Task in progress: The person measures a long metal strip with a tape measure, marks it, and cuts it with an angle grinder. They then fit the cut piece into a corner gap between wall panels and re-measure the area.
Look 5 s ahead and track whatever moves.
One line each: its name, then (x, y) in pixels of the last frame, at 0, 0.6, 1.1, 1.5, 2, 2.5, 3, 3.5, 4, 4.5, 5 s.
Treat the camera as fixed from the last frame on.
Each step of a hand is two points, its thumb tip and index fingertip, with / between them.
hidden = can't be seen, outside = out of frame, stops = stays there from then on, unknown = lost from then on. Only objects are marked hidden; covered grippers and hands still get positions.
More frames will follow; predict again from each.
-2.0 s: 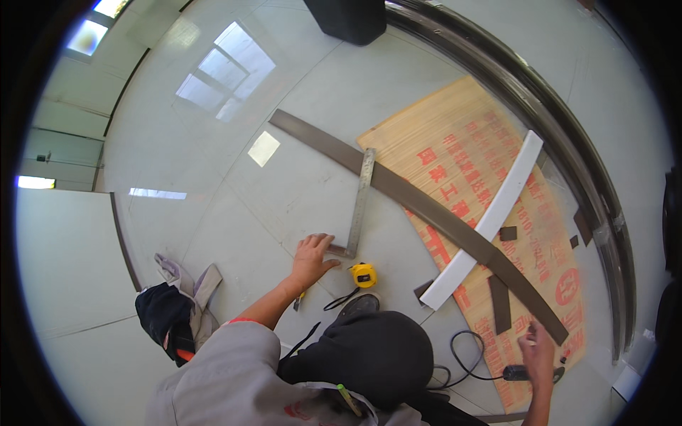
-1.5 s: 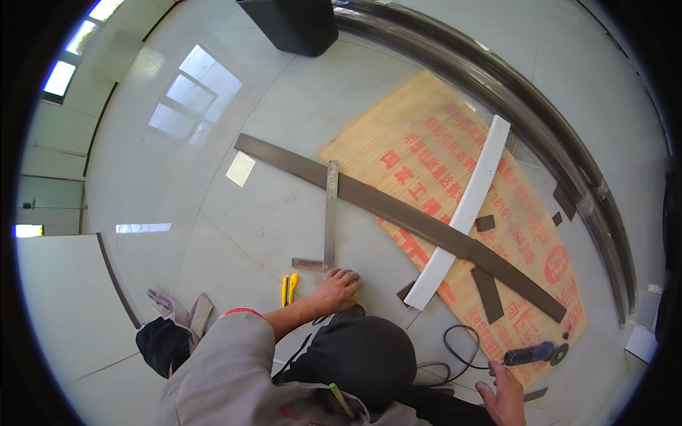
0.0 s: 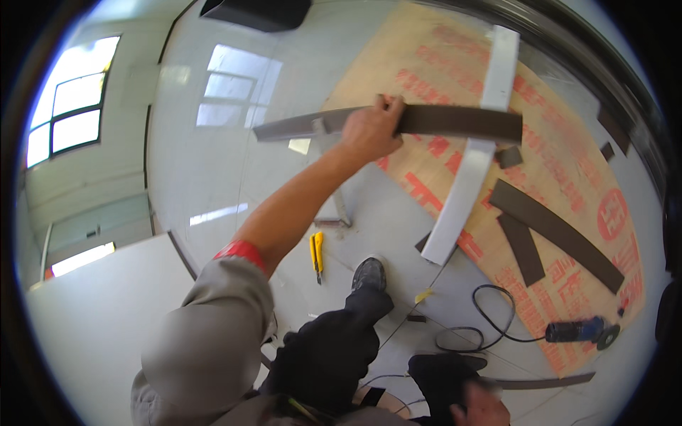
long brown metal strip: (389, 119) (389, 197) (163, 325) (88, 170) hidden hidden hidden hidden hidden hidden hidden
left hand: (394, 137)/(394, 101) (346, 230)/(376, 122) (130, 367)/(137, 326) unknown
right hand: (453, 408)/(469, 386) (401, 410)/(415, 402) outside unknown

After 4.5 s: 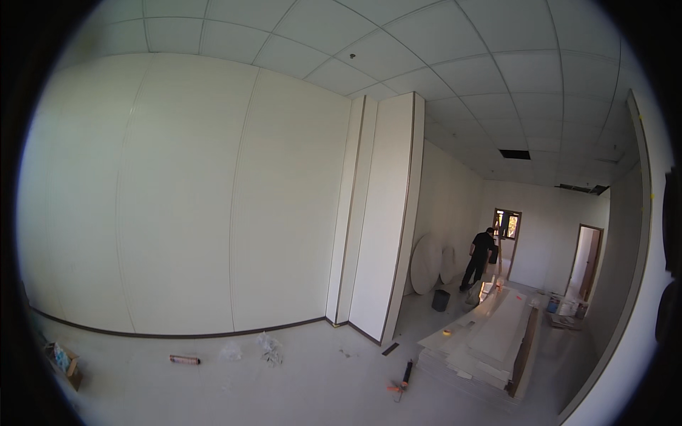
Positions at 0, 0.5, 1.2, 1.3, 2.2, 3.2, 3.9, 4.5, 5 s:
long brown metal strip: outside (311, 339) (324, 345) (333, 339) hidden (430, 302) (417, 281) (393, 313) (390, 316)
yellow tape measure: hidden hidden hidden (327, 343) hidden (438, 299) hidden hidden hidden
left hand: outside (289, 381)/(286, 380) (330, 347)/(323, 349) (338, 340)/(331, 343) (374, 304)/(370, 309) (434, 299)/(433, 304) (417, 278)/(411, 281) (421, 317)/(421, 320) (396, 318)/(392, 320)
right hand: outside (405, 424)/outside (406, 344)/(406, 347) (411, 353)/(413, 356) (445, 302)/(446, 305) (412, 269)/(411, 270) (408, 275)/(408, 278) (383, 297)/(382, 300) (381, 308)/(380, 311)

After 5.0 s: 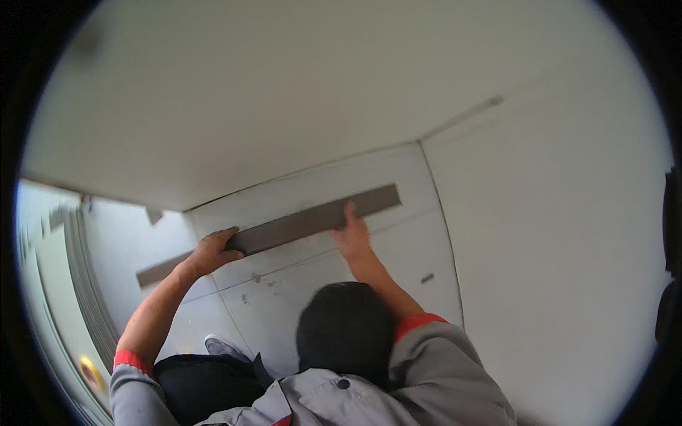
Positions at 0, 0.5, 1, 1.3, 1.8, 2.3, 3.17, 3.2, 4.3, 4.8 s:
long brown metal strip: (269, 234) (273, 231) (254, 259) (240, 262) (230, 268) (226, 279) (225, 277) (225, 277) (252, 233) (276, 193)
small brown corner connector: (427, 279) (442, 272) (442, 185) (424, 187) (379, 193) (366, 198) (361, 200) (360, 198) (389, 175) (403, 151)
left hand: (234, 258)/(230, 231) (230, 249)/(228, 243) (195, 296)/(189, 282) (182, 307)/(176, 290) (178, 313)/(172, 295) (184, 314)/(179, 296) (187, 309)/(180, 297) (190, 307)/(182, 295) (236, 241)/(230, 239) (267, 201)/(267, 195)
right hand: (344, 208)/(339, 205) (430, 274)/(433, 279) (412, 201)/(408, 197) (401, 192)/(394, 188) (390, 185)/(384, 180) (383, 185)/(379, 180) (378, 185)/(380, 181) (377, 185)/(379, 182) (375, 184)/(379, 182) (387, 159)/(386, 158)

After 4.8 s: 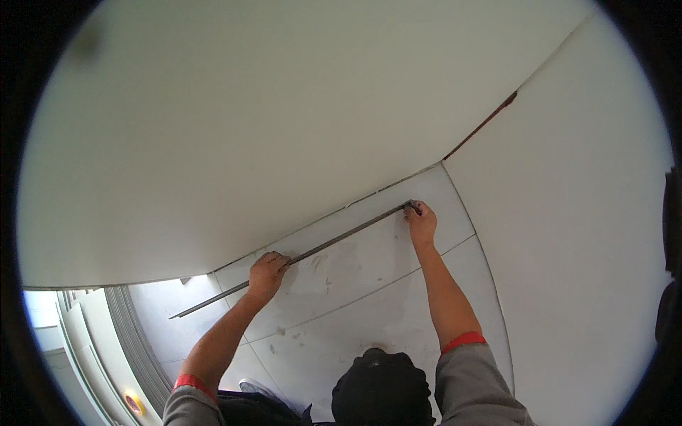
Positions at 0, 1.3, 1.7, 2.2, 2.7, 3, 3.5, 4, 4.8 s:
long brown metal strip: (296, 259) (341, 218) (349, 216) (351, 215) (352, 216) (346, 214) (334, 223) (325, 231) (316, 229)
small brown corner connector: (413, 206) (436, 181) (441, 183) (441, 184) (438, 183) (409, 190) hidden hidden hidden
left hand: (287, 267)/(288, 262) (322, 235)/(322, 232) (335, 227)/(334, 227) (336, 224)/(334, 224) (334, 228)/(337, 223) (351, 234)/(353, 218) (224, 276)/(225, 277) (230, 271)/(229, 266) (223, 278)/(223, 273)
right hand: (410, 207)/(410, 206) (429, 181)/(432, 175) (432, 182)/(438, 179) (434, 174)/(440, 174) (429, 176)/(432, 180) (409, 184)/(411, 184) (416, 189)/(425, 181) (399, 198)/(395, 198) (356, 208)/(359, 203)

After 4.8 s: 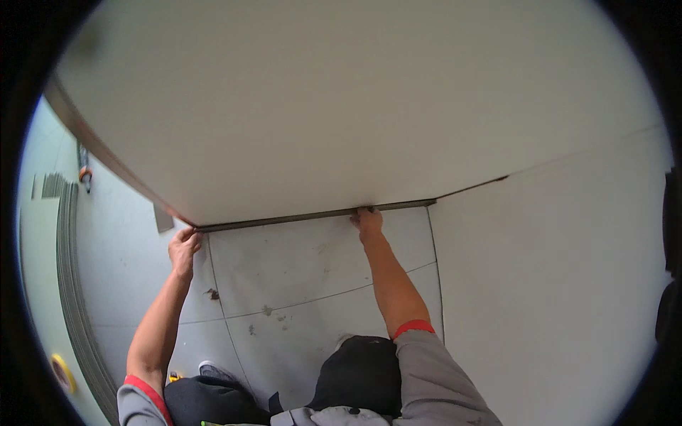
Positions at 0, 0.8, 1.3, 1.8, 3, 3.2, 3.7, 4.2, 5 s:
long brown metal strip: (317, 215) (332, 216) (337, 216) (333, 218) (317, 220) (332, 220) (334, 220) (341, 226) (330, 222)
small brown corner connector: hidden hidden (424, 212) hidden (407, 205) (421, 208) (421, 206) (402, 213) (362, 226)
left hand: (195, 234)/(195, 228) (199, 232)/(196, 228) (187, 236)/(185, 233) (186, 240)/(186, 236) (171, 249)/(171, 248) (184, 243)/(184, 241) (185, 244)/(186, 243) (219, 234)/(219, 230) (237, 233)/(233, 224)
right hand: (355, 209)/(358, 206) (387, 208)/(391, 205) (425, 210)/(432, 209) (417, 206)/(423, 202) (400, 205)/(403, 202) (414, 209)/(416, 206) (416, 206)/(419, 203) (439, 212)/(439, 207) (361, 221)/(358, 207)

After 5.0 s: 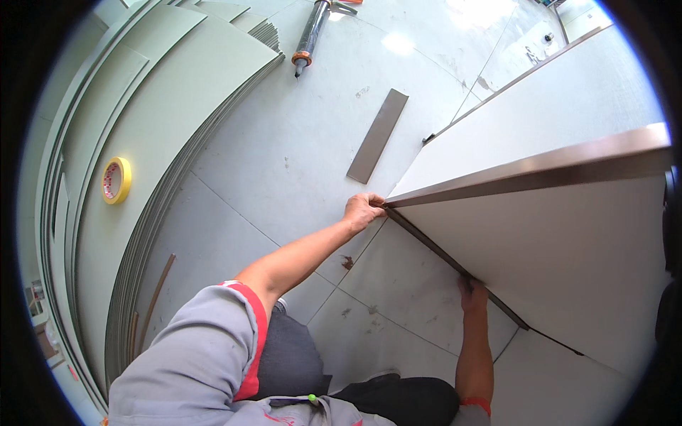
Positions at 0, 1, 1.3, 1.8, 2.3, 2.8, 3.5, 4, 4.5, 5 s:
small brown corner connector: (467, 284) (438, 261) (431, 254) hidden hidden hidden (428, 256) (429, 256) (428, 255) (424, 253)
left hand: (385, 214)/(384, 203) (390, 210)/(386, 207) (388, 212)/(388, 209) (302, 246)/(305, 238) (251, 272)/(252, 264) (345, 232)/(347, 221) (381, 216)/(380, 207) (381, 213)/(380, 208) (381, 212)/(381, 208) (378, 209)/(377, 203)
right hand: (470, 281)/(475, 268) (434, 256)/(441, 246) (425, 250)/(425, 242) (431, 251)/(436, 243) (435, 244)/(438, 239) (432, 246)/(436, 240) (433, 249)/(432, 242) (433, 249)/(432, 242) (432, 249)/(431, 241) (429, 247)/(426, 240)

